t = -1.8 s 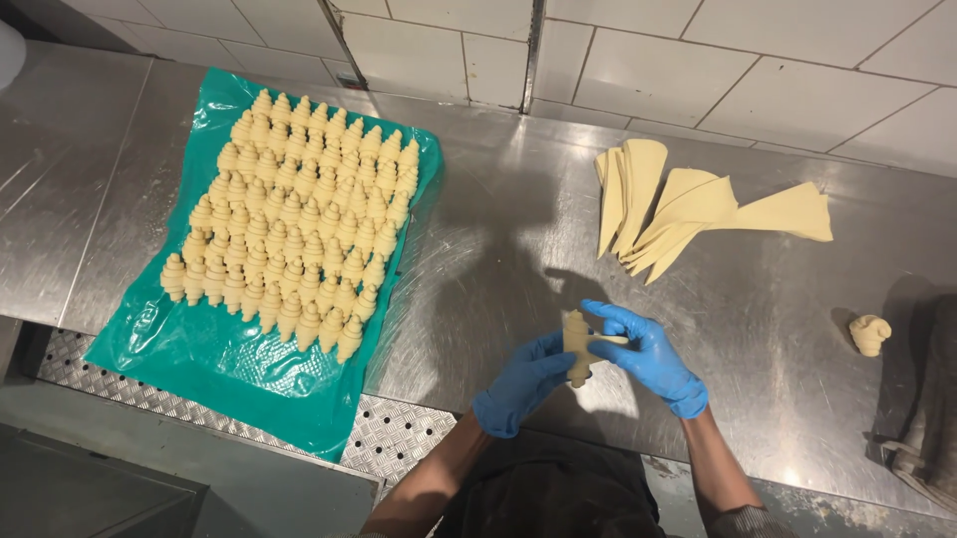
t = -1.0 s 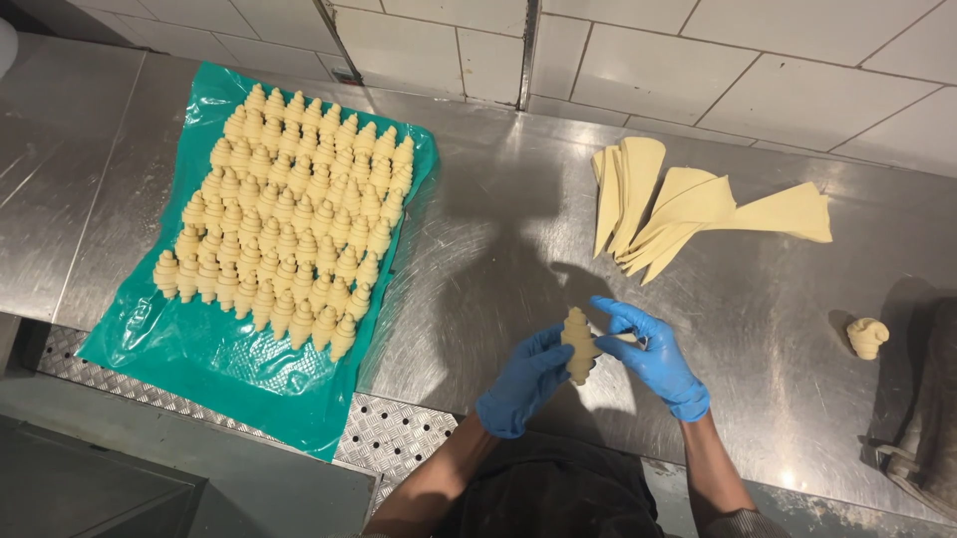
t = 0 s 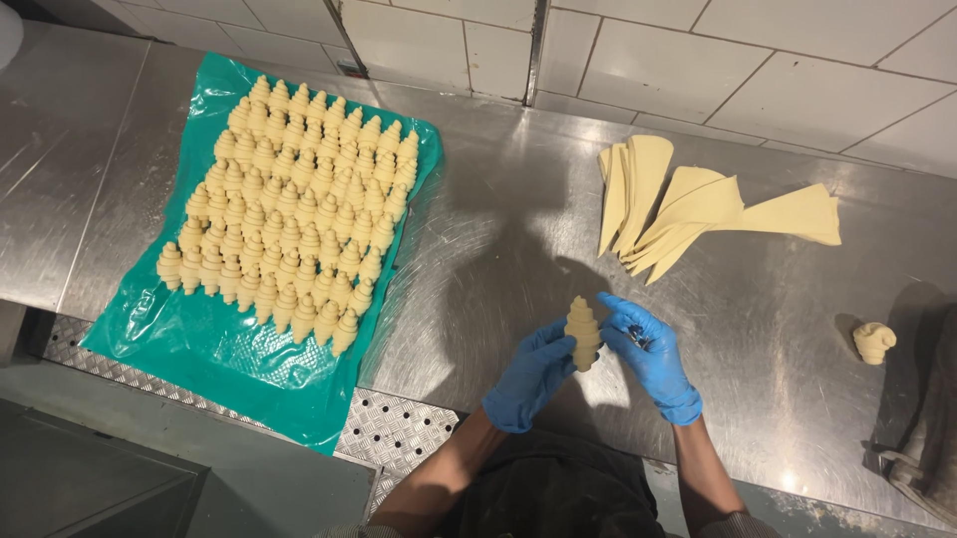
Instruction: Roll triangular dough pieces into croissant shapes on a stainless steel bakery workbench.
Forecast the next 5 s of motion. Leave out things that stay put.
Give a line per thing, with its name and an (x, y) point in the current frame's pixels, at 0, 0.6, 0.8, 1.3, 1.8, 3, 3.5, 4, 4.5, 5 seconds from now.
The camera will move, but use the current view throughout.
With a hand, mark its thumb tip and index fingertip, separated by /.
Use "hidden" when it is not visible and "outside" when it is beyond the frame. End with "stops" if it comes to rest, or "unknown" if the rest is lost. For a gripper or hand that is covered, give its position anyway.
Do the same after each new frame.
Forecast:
croissant dough piece: (582, 333) (527, 341) (425, 345) (362, 349) (352, 363) (340, 365) stops
croissant dough piece: (703, 208) (703, 208) (703, 208) (703, 208) (703, 208) (726, 215) (613, 343) (584, 361) (554, 354) (546, 332)
left hand: (566, 338)/(583, 323) (503, 352)/(517, 328) (410, 364)/(406, 341) (356, 356)/(338, 336) (365, 372)/(346, 347) (558, 368)/(553, 346) (600, 336)/(611, 326) (575, 398)/(582, 389) (535, 379)/(541, 396) (567, 428)/(557, 367)
right hand: (605, 336)/(606, 298) (538, 338)/(529, 289) (508, 343)/(501, 306) (523, 330)/(523, 305) (661, 300)/(656, 299) (733, 207)/(762, 176) (650, 356)/(659, 334) (589, 328)/(570, 322) (560, 319)/(551, 307) (553, 299)/(544, 295)

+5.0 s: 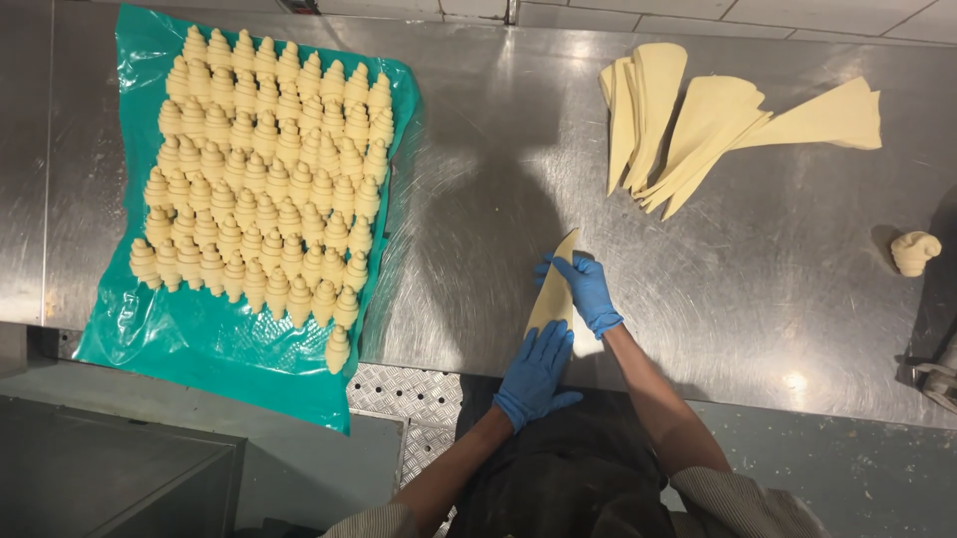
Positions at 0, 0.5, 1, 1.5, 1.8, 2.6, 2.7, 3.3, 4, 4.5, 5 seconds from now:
croissant dough piece: (552, 296) (558, 281) (555, 270) (562, 286) (568, 288) (562, 288) (562, 287) (562, 278) (561, 281) (560, 281) (563, 267)
left hand: (582, 397)/(567, 335) (583, 402)/(568, 338) (580, 398)/(567, 335) (563, 389)/(532, 315) (561, 396)/(537, 326) (552, 380)/(551, 343) (556, 374)/(554, 337) (555, 363)/(553, 322) (556, 333)/(559, 306) (551, 314)/(555, 291) (560, 297)/(573, 263)
right hand: (557, 261)/(546, 257) (566, 204)/(552, 205) (564, 153)/(554, 160) (582, 346)/(604, 311) (566, 366)/(592, 332) (528, 395)/(558, 344) (529, 387)/(558, 338) (547, 363)/(557, 323) (564, 329)/(560, 311) (561, 319)/(566, 294) (569, 300)/(579, 263)

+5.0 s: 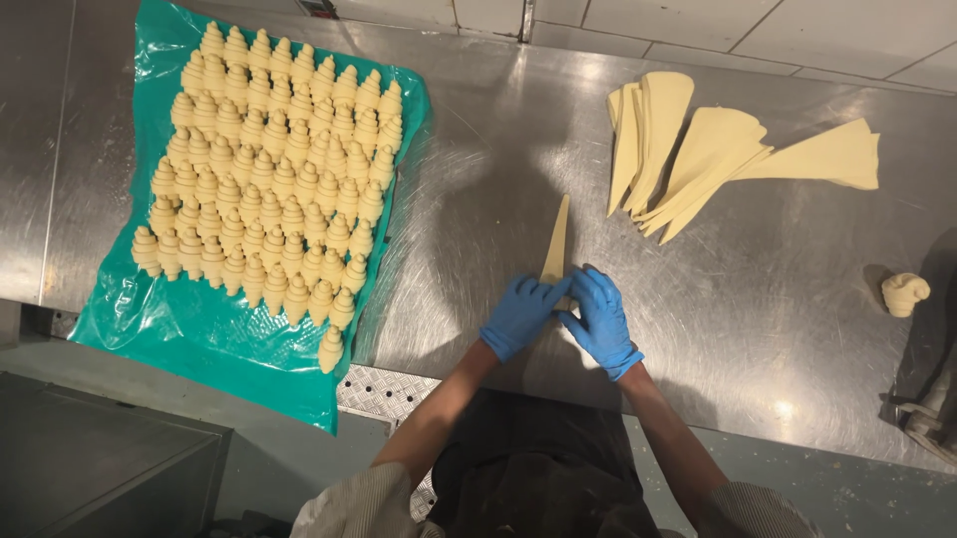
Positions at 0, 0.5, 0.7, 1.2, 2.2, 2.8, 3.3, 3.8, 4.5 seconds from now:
croissant dough piece: (556, 284) (579, 324) (596, 345) (638, 360) (716, 372) (746, 371) (727, 374) (340, 343) (313, 342)
left hand: (552, 314)/(566, 280) (554, 316)/(566, 303) (575, 341)/(588, 320) (605, 349)/(611, 321) (677, 364)/(683, 335) (702, 363)/(706, 334) (682, 362)/(704, 333) (366, 348)/(351, 323) (336, 358)/(321, 333)
right hand: (560, 316)/(572, 281) (583, 331)/(588, 277) (597, 349)/(600, 287) (643, 358)/(644, 300) (708, 361)/(710, 310) (735, 356)/(740, 306) (708, 349)/(715, 281) (577, 307)/(574, 278) (602, 296)/(604, 277)

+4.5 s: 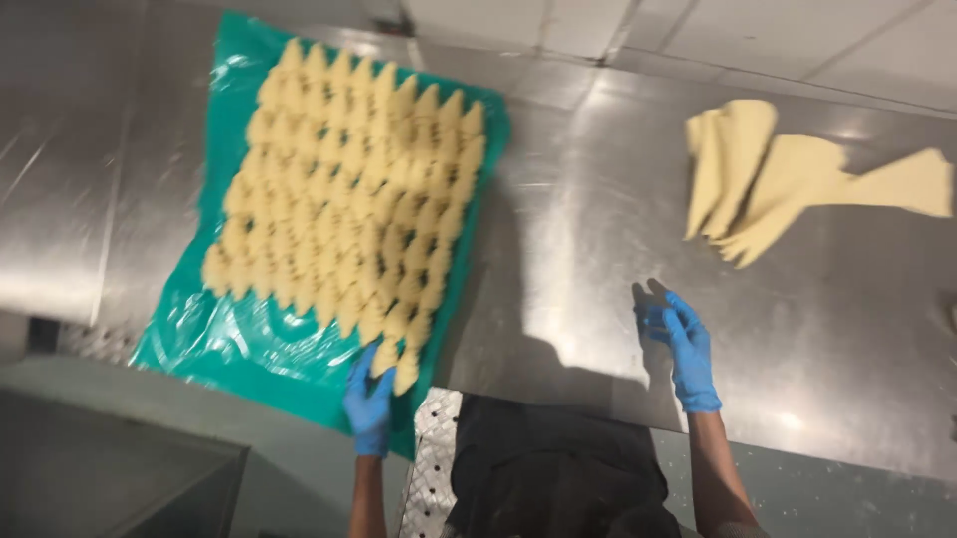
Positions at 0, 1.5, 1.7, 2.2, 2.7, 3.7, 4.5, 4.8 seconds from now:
croissant dough piece: (792, 179) (775, 194) (779, 194) (776, 218) (687, 290) (687, 314) (626, 277) (658, 334)
flat dough triangle: hidden hidden hidden hidden (669, 323) (667, 318) (819, 183) (799, 195)
left hand: (394, 373)/(378, 347) (565, 371)/(563, 352) (567, 361)/(565, 347) (706, 305)/(702, 279) (692, 313)/(681, 310) (682, 315)/(674, 309) (623, 299)/(617, 289) (641, 351)/(650, 334)
right hand: (668, 315)/(666, 296) (791, 156)/(797, 148) (787, 161)/(795, 146) (781, 213)/(788, 196) (712, 320)/(707, 297) (714, 317)/(704, 309) (808, 217)/(822, 202) (684, 304)/(629, 324)

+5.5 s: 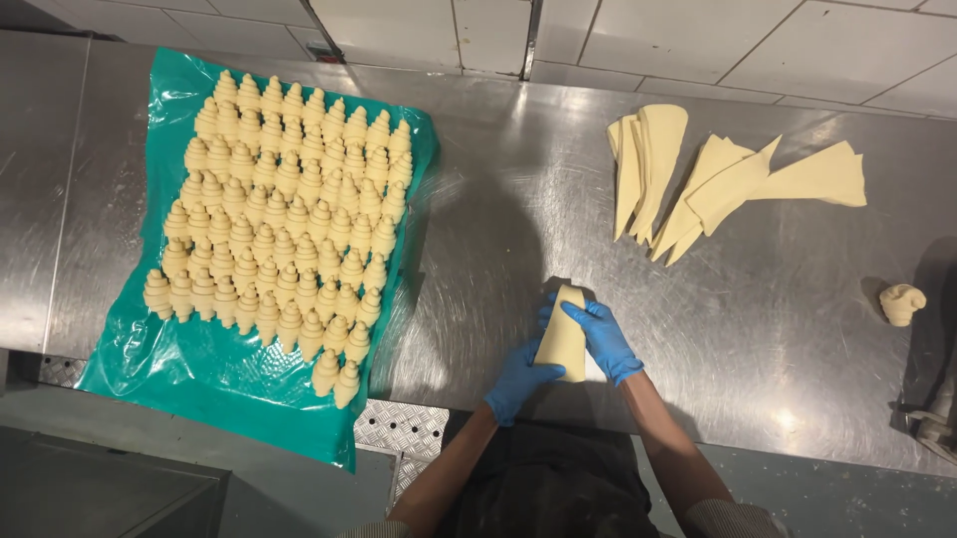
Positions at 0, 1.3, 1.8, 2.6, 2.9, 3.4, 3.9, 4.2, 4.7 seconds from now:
croissant dough piece: (564, 338) (539, 292) (537, 287) (538, 308) (535, 316) (538, 294) (539, 290) (539, 285) (542, 297)
left hand: (562, 367)/(564, 350) (570, 407)/(551, 348) (564, 397)/(548, 339) (541, 412)/(512, 348) (550, 444)/(530, 371) (540, 388)/(531, 338) (555, 391)/(533, 330) (555, 373)/(534, 308) (536, 330)/(541, 305)
right hand: (563, 306)/(551, 297) (537, 203)/(525, 206) (534, 179)/(524, 176) (547, 387)/(568, 347) (527, 417)/(538, 377) (525, 378)/(540, 340) (521, 378)/(537, 332) (542, 347)/(543, 311) (547, 332)/(547, 311)

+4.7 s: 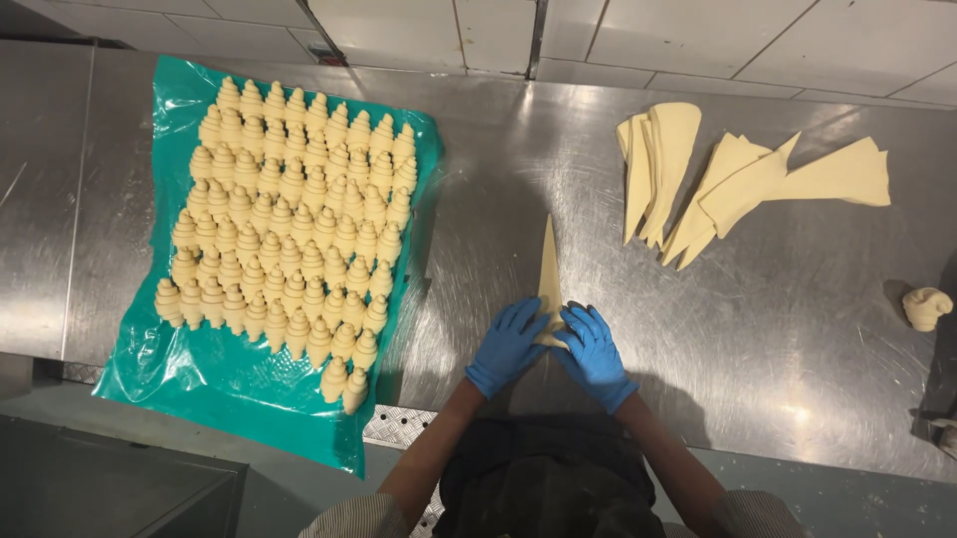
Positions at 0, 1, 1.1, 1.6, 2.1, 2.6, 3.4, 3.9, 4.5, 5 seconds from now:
croissant dough piece: (550, 311) (563, 297) (564, 308) (570, 339) (580, 346) (584, 346) (586, 339) (551, 347) (304, 376) (309, 367)
left hand: (544, 345)/(548, 319) (565, 314)/(560, 275) (561, 313)/(558, 282) (568, 343)/(578, 321) (568, 344)/(581, 327) (571, 345)/(586, 326) (579, 343)/(590, 317) (538, 352)/(550, 323) (321, 385)/(300, 366) (322, 381)/(304, 354)
right hand: (555, 347)/(555, 327) (564, 323)/(599, 266) (559, 320)/(574, 261) (586, 343)/(580, 288) (600, 347)/(593, 298) (606, 343)/(604, 297) (610, 335)/(609, 293) (576, 335)/(570, 291) (498, 342)/(488, 309) (550, 325)/(553, 297)

